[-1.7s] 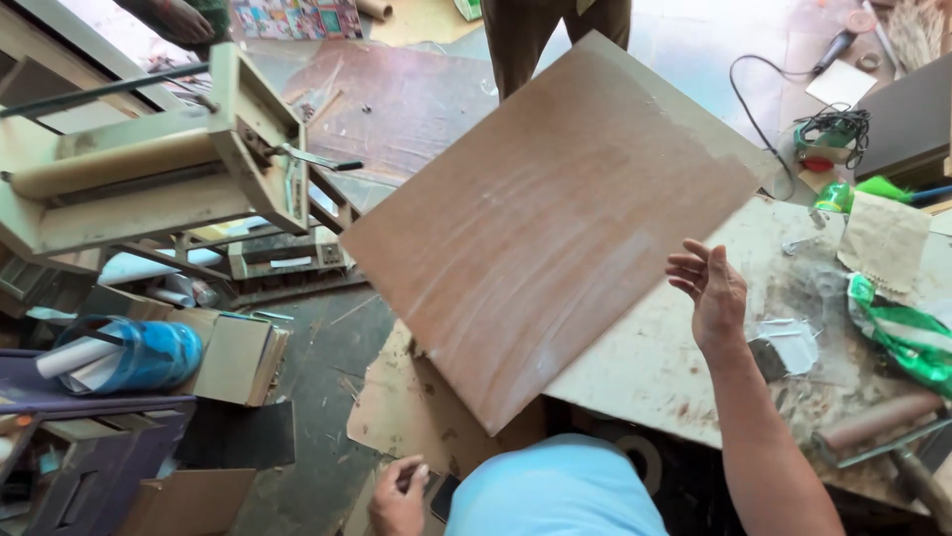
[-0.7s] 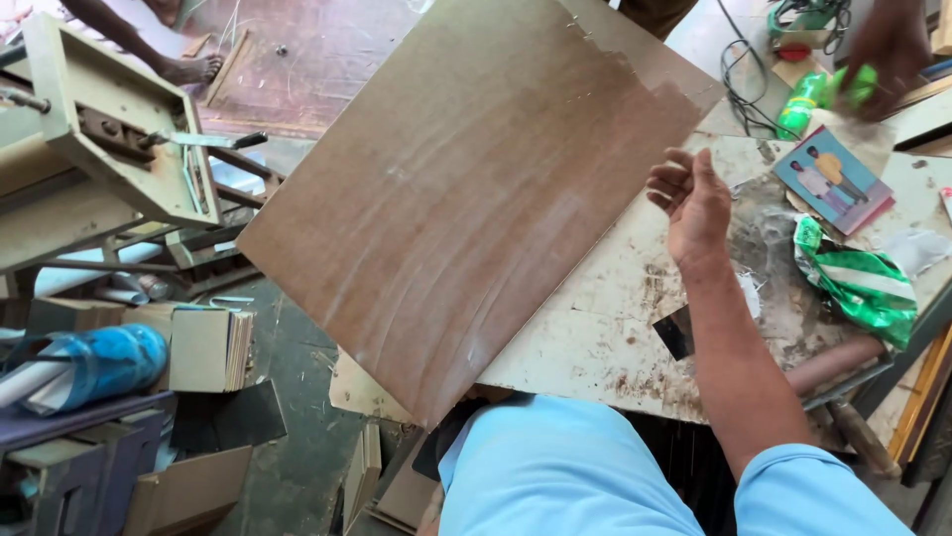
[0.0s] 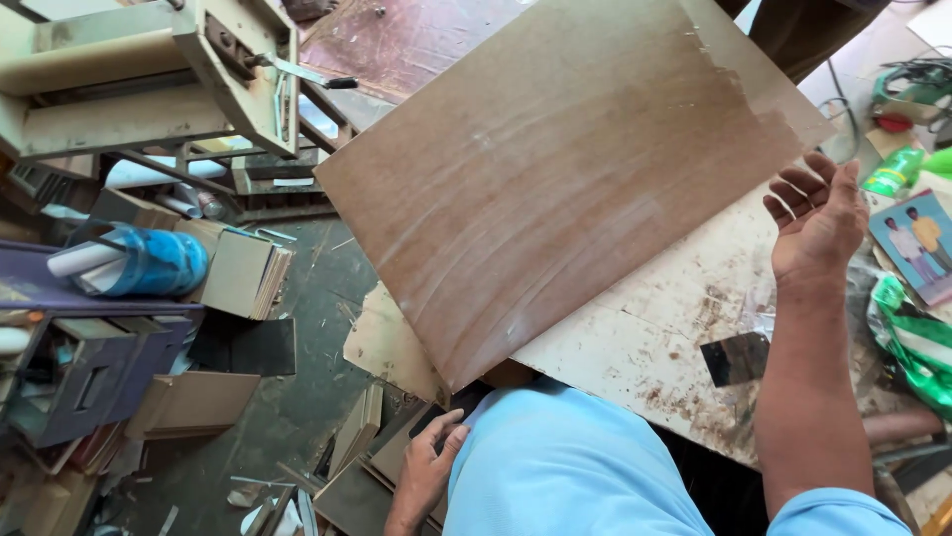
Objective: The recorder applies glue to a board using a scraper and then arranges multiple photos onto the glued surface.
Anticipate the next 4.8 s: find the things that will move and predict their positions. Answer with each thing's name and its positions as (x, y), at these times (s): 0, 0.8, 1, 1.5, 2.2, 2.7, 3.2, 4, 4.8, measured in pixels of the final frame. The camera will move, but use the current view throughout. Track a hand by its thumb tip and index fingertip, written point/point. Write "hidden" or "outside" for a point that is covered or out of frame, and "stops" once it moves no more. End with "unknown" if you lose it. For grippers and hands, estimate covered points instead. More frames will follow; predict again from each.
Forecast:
wedding photo of garlanded couple: hidden hidden hidden (754, 92) (663, 229) (492, 319) (456, 334) (449, 333) (447, 334)
left hand: (464, 426)/(458, 414) (485, 358)/(486, 339) (489, 353)/(491, 335) (479, 341)/(496, 332) (434, 367)/(432, 353) (422, 391)/(435, 375) (416, 375)/(420, 366) (432, 369)/(419, 361) (436, 366)/(411, 348)
right hand: (856, 164)/(811, 162) (914, 170)/(871, 160) (900, 176)/(855, 168) (880, 184)/(829, 175) (695, 241)/(696, 247) (524, 316)/(522, 316) (482, 329)/(485, 329) (478, 329)/(484, 329) (478, 331)/(493, 333)

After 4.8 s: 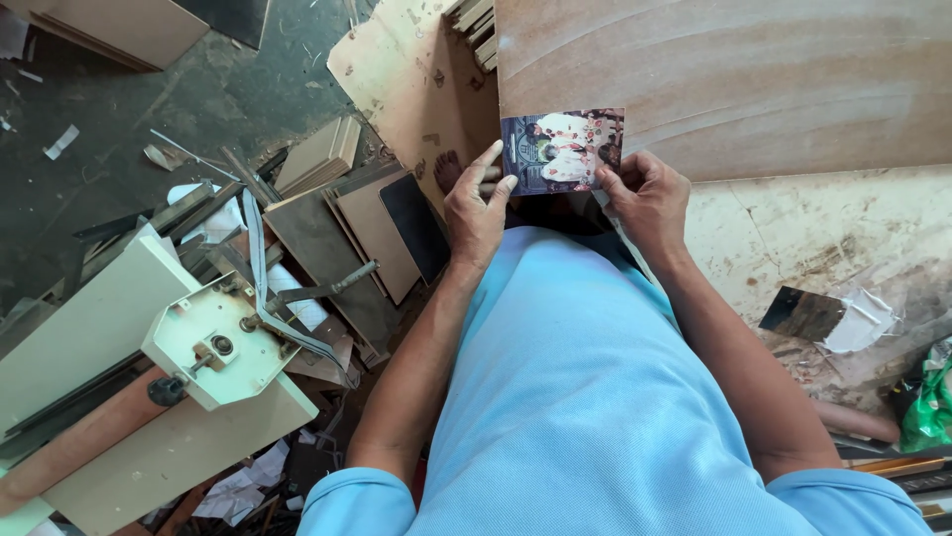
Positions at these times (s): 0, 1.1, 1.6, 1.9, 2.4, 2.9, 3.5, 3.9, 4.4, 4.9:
wedding photo of garlanded couple: (562, 150) (595, 140) (618, 140) (598, 145) (559, 131) stops
photo of people in white by a dark arch: hidden hidden outside outside (839, 20) (562, 28) (565, 28) (565, 35) stops
left hand: (515, 180)/(498, 141) (617, 117)/(565, 19) (618, 129)/(561, 31) (554, 157)/(466, 87) (466, 110)/(445, 82) (501, 73)/(496, 68) (507, 68)/(496, 64) (512, 69)/(500, 71) stops
right hand: (599, 169)/(611, 181) (606, 178)/(647, 186) (835, 131)/(834, 138) outside (859, 82)/(850, 97) (618, 76)/(611, 80) (616, 67)/(621, 79) stops

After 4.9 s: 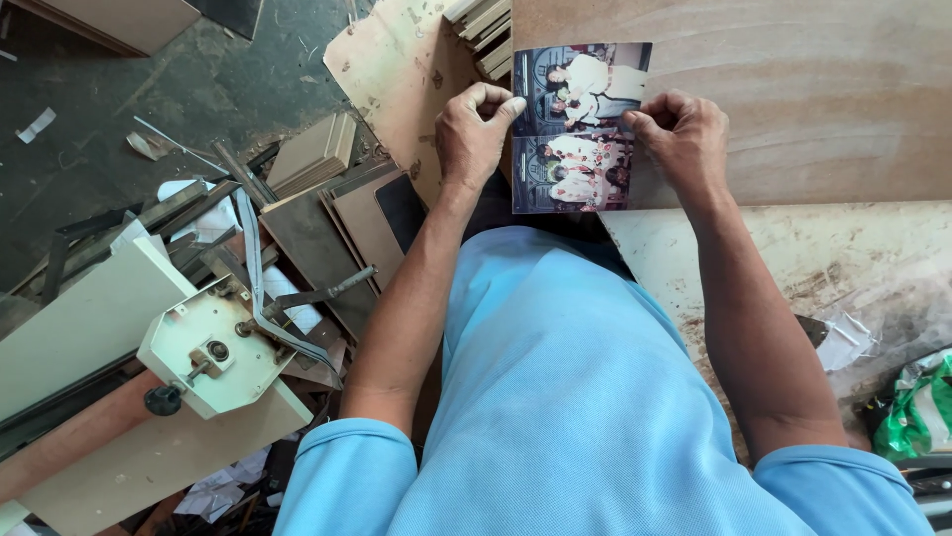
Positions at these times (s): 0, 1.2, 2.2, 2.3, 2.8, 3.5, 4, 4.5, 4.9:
photo of people in white by a dark arch: (580, 89) (577, 91) (575, 88) (574, 88) (574, 87) (571, 88) (566, 89) (562, 97) (564, 104)
left hand: (521, 103)/(511, 104) (520, 103)/(508, 106) (518, 129)/(511, 114) (517, 128)/(510, 114) (517, 126)/(508, 114) (515, 127)/(510, 111) (527, 130)/(498, 104) (528, 132)/(503, 97) (515, 141)/(510, 124)
right hand: (628, 116)/(637, 120) (626, 117)/(636, 123) (627, 115)/(637, 120) (626, 114)/(637, 119) (625, 113)/(635, 118) (621, 114)/(634, 117) (612, 123)/(645, 130) (588, 134)/(621, 132) (601, 139)/(639, 147)

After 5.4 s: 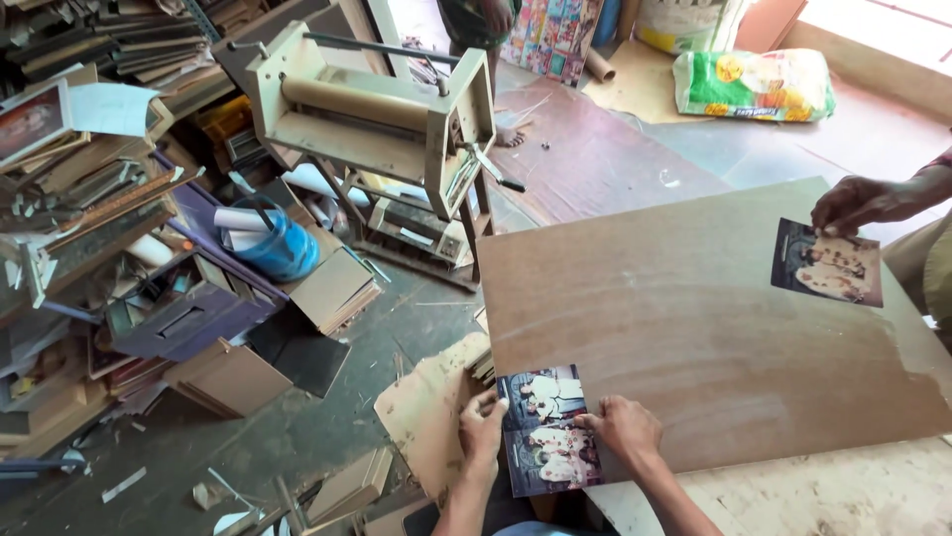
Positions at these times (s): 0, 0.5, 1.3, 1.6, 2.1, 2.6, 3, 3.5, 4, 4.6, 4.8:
wedding photo of couple with red-flowered garlands: (827, 264) (827, 264) (801, 335) (761, 339) (553, 330) (459, 333) (466, 332) (519, 315) (524, 326) stops
left hand: (506, 404)/(494, 394) (550, 391)/(485, 344) (540, 429)/(494, 370) (522, 400)/(507, 374) (511, 349)/(504, 335) (428, 358)/(429, 355) (434, 356)/(434, 354) (486, 339)/(482, 340) stops
right hand: (575, 419)/(606, 423) (592, 430)/(621, 440) (854, 374)/(840, 374) (790, 387)/(790, 390) (595, 357)/(595, 361) (557, 396)/(564, 361) (571, 378)/(580, 345) (557, 328)/(562, 336) (560, 336)/(565, 340) stops

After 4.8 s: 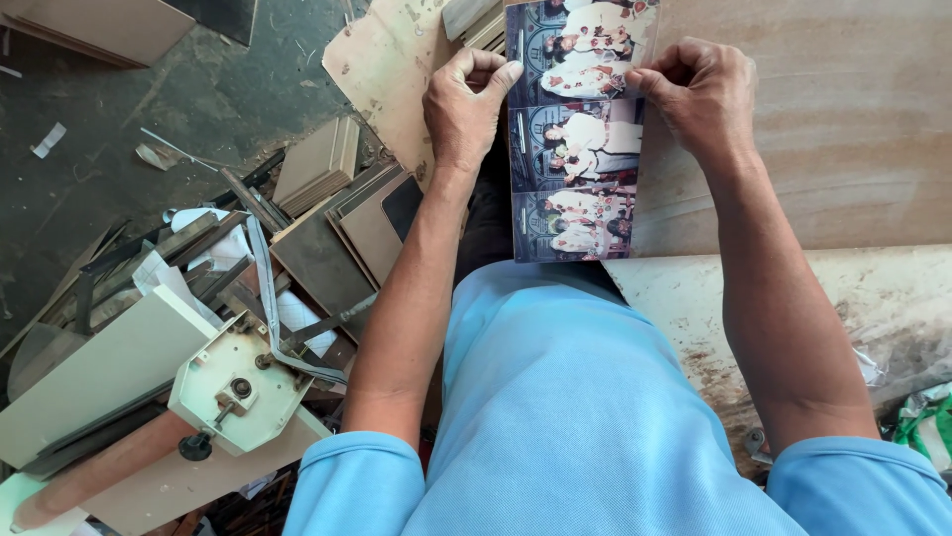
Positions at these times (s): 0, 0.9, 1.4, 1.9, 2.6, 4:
wedding photo of couple with red-flowered garlands: (580, 49) (577, 47) (577, 51) (588, 52) (619, 53) (586, 65)
left hand: (517, 65)/(504, 69) (522, 96)/(501, 74) (521, 98)/(510, 78) (581, 15)/outside (642, 93)/outside outside/(523, 1)
right hand: (633, 73)/(648, 74) (631, 74)/(655, 75) (631, 78)/(657, 81) (622, 91)/(666, 102) outside outside

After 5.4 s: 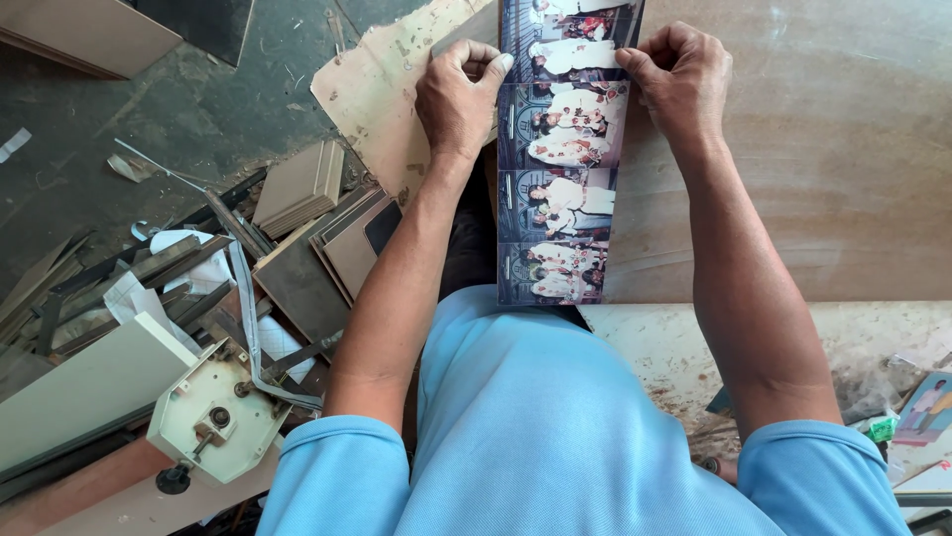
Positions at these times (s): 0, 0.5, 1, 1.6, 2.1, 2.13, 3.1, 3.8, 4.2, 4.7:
dark photo of two people in white: (570, 36) (566, 34) (561, 35) (544, 47) (592, 32) (593, 34) (557, 42) (553, 33) stops
group photo of people in cream clothes: hidden hidden hidden hidden outside outside (894, 142) outside outside outside
left hand: (506, 59)/(496, 65) (519, 74)/(487, 45) (513, 80)/(501, 67) (486, 52)/(461, 32) (602, 18)/outside (602, 16)/outside (515, 44)/outside outside outside outside
right hand: (625, 50)/(637, 60) (619, 50)/(637, 58) (607, 74)/(631, 72) (592, 96)/(628, 98) (638, 88)/(662, 108) (652, 90)/(672, 113) (900, 155)/(934, 151) outside outside outside

